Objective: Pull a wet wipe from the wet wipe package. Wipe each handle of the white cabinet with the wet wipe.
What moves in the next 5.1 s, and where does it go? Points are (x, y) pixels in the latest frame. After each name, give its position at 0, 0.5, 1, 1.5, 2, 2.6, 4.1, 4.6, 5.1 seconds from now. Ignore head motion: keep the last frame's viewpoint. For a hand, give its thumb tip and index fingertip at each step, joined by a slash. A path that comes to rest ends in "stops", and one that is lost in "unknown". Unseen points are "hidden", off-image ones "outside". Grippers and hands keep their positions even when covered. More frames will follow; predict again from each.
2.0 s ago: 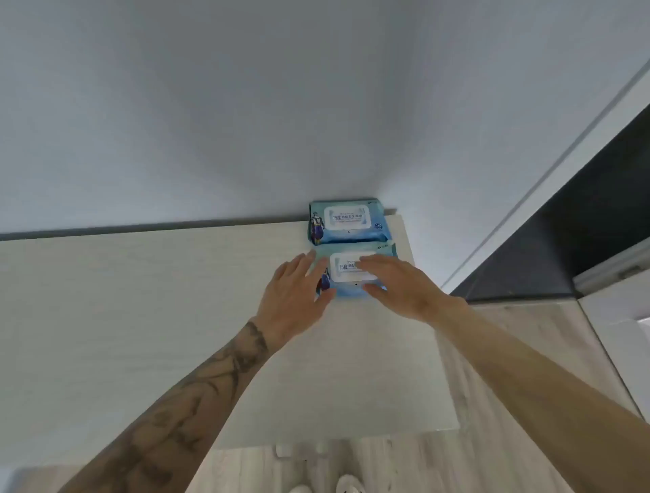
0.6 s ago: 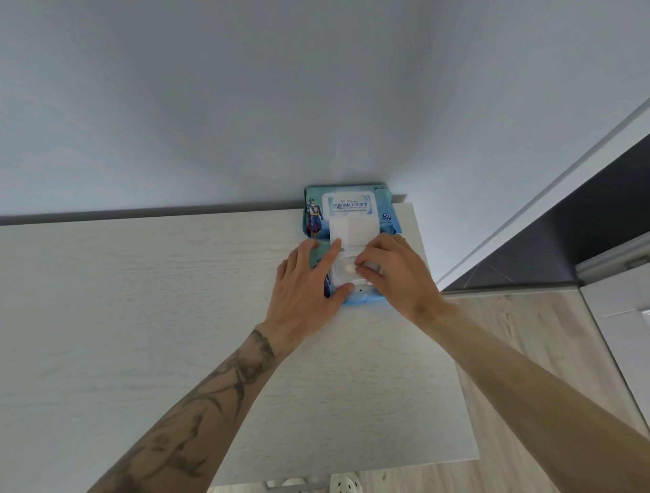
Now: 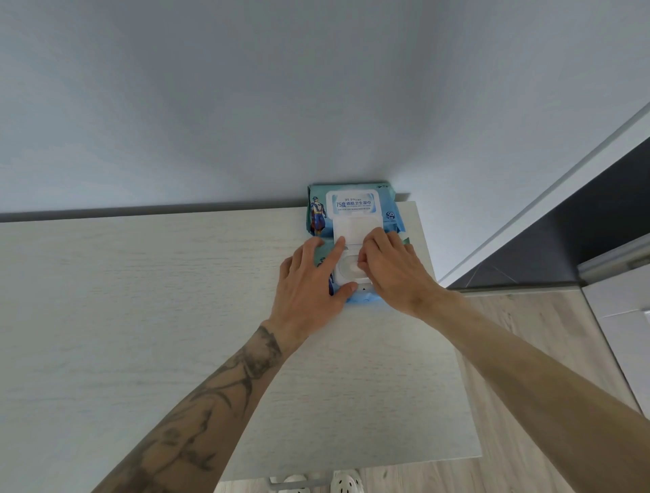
white wet wipe: hidden hidden (352, 225) (370, 245) (377, 261) (332, 357) (317, 481) (313, 490) outside
left hand: (354, 282)/(337, 235) (354, 282)/(337, 236) (355, 282)/(339, 244) (349, 265)/(348, 262) (358, 276)/(347, 259) (274, 380)/(270, 342) (230, 465)/(212, 446) (227, 457)/(204, 451) (228, 451)/(205, 445)
right hand: (362, 261)/(363, 246) (362, 270)/(363, 261) (370, 216)/(374, 216) (388, 233)/(391, 234) (392, 257)/(398, 253) (353, 356)/(360, 350) (329, 484)/(330, 492) (319, 488)/(320, 484) (295, 489)/(295, 487)

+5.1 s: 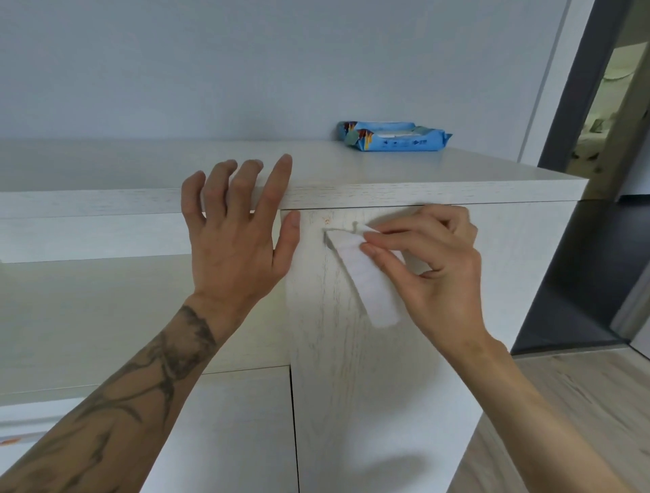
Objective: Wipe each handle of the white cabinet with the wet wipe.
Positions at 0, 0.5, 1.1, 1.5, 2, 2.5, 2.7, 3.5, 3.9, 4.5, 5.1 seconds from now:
white wet wipe: (371, 274) (386, 278) (361, 281) (374, 280) (389, 265) (346, 284) (367, 283) (342, 267) (332, 281) (373, 272) (377, 277)
right hand: (373, 247)/(373, 238) (386, 245)/(387, 237) (360, 245)/(360, 238) (374, 243)/(374, 240) (398, 232)/(397, 224) (333, 242)/(338, 234) (360, 240)/(363, 239) (329, 230)/(333, 241) (331, 230)/(336, 245) (393, 240)/(393, 240) (390, 246)/(384, 238)

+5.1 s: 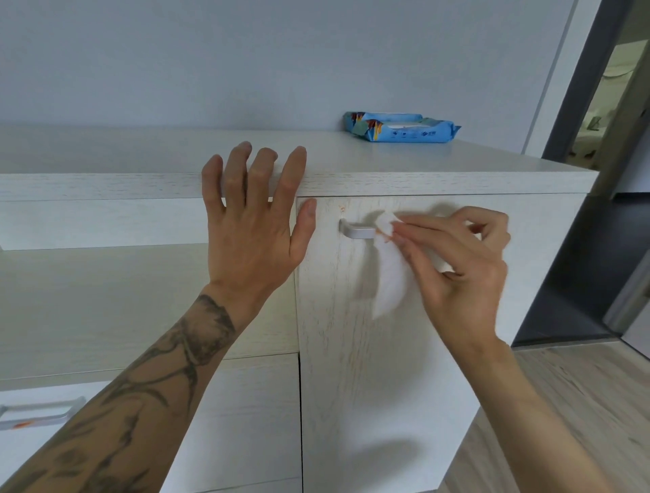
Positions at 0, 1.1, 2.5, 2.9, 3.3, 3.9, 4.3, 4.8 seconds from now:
white wet wipe: (391, 265) (422, 256) (444, 258) (351, 323) (252, 381) (63, 447) (24, 452) (42, 437)
left hand: (301, 193)/(284, 149) (301, 191)/(282, 150) (296, 192)/(278, 149) (270, 249)/(260, 198) (144, 361)/(138, 320) outside outside outside
right hand: (404, 235)/(399, 226) (445, 229)/(436, 217) (463, 239)/(462, 234) (357, 293)/(357, 289) (248, 347)/(248, 347) (65, 416)/(68, 413) (29, 426)/(28, 421) (52, 421)/(53, 412)

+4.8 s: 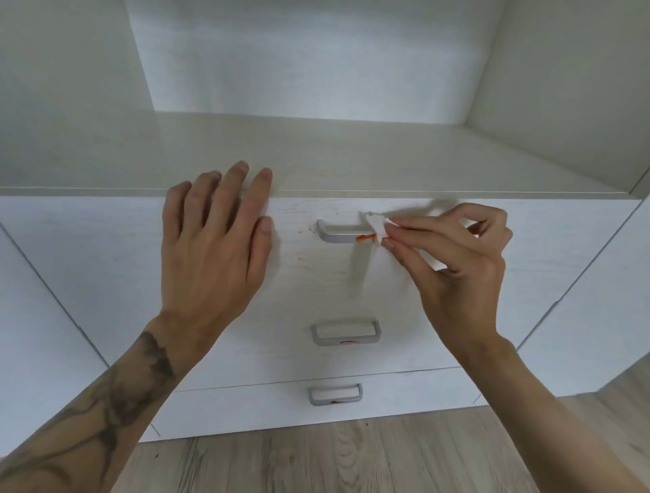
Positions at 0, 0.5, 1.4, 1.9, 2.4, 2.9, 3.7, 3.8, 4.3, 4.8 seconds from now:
white wet wipe: (380, 256) (342, 262) (327, 266) (338, 264) (318, 262) (384, 257) (310, 252) (306, 252) (305, 254) (347, 256)
right hand: (393, 238)/(394, 227) (347, 235)/(346, 228) (344, 235)/(341, 227) (356, 233)/(356, 231) (334, 236)/(335, 229) (403, 242)/(406, 227) (328, 221)/(330, 237) (324, 217)/(328, 232) (325, 223)/(329, 237) (369, 235)/(371, 233)

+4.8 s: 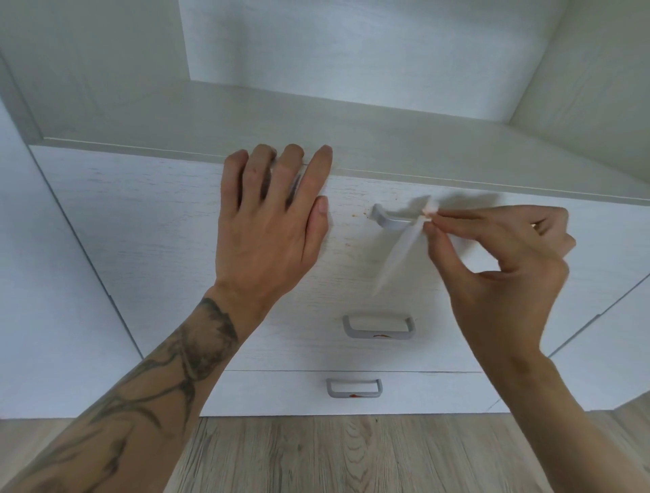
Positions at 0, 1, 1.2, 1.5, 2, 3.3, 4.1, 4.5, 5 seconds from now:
white wet wipe: (405, 244) (451, 255) (451, 258) (455, 265) (455, 261) (447, 266) (390, 361) (383, 357) (385, 357)
left hand: (307, 189)/(302, 145) (305, 191)/(298, 146) (305, 191)/(298, 147) (305, 190)/(296, 149) (305, 191)/(295, 149) (307, 190)/(302, 146) (304, 307)/(303, 267) stops
right hand: (433, 223)/(436, 221) (481, 224)/(476, 215) (482, 235)/(481, 224) (482, 240)/(479, 228) (479, 236)/(478, 224) (462, 247)/(459, 241) (408, 342)/(405, 331) (401, 339)/(402, 330) (394, 333)/(393, 331)

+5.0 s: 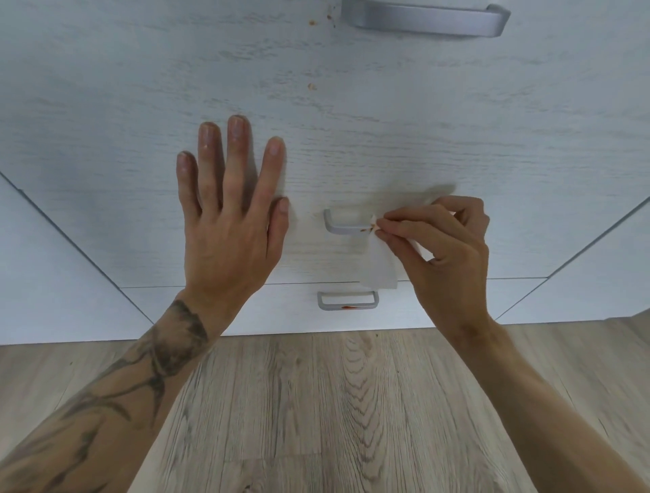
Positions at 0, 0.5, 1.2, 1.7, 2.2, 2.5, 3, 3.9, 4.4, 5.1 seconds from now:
white wet wipe: (377, 256) (360, 257) (338, 262) (364, 256) (383, 247) (374, 252) (350, 255) (322, 239) (318, 238) (360, 220)
right hand: (387, 228)/(386, 225) (360, 227)/(362, 225) (339, 227)/(341, 226) (366, 227)/(366, 225) (414, 227)/(411, 223) (402, 224)/(402, 221) (370, 227)/(374, 221) (329, 211)/(329, 223) (325, 208)/(327, 221) (356, 225)/(358, 223)

